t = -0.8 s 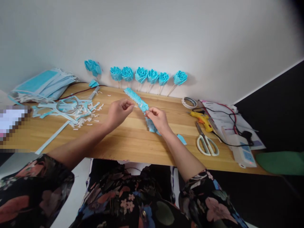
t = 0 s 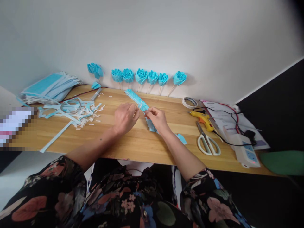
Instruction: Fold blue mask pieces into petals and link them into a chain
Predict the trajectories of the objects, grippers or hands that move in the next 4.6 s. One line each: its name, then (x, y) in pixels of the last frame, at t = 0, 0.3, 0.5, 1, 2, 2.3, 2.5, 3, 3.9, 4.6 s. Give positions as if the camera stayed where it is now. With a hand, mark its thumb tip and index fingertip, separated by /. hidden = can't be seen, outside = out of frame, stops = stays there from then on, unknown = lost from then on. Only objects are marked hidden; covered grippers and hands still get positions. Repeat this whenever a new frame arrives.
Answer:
folded blue mask petal: (144, 108) (145, 109) (145, 109) (145, 107) (142, 110) (141, 110) (141, 112) (141, 114) (143, 111) (144, 112)
left hand: (136, 110)/(136, 113) (140, 112)/(140, 113) (142, 113)/(143, 113) (137, 108)/(135, 107) (143, 107)/(137, 115) (143, 107)/(136, 115) (143, 108)/(138, 116) (144, 110)/(140, 116) stops
right hand: (145, 111)/(145, 115) (145, 111)/(145, 115) (146, 111)/(146, 115) (146, 110)/(147, 114) (147, 109)/(145, 109) (155, 106)/(152, 107) (150, 110)/(146, 110) (146, 115)/(139, 115) (146, 115)/(141, 116) (143, 114)/(148, 117)

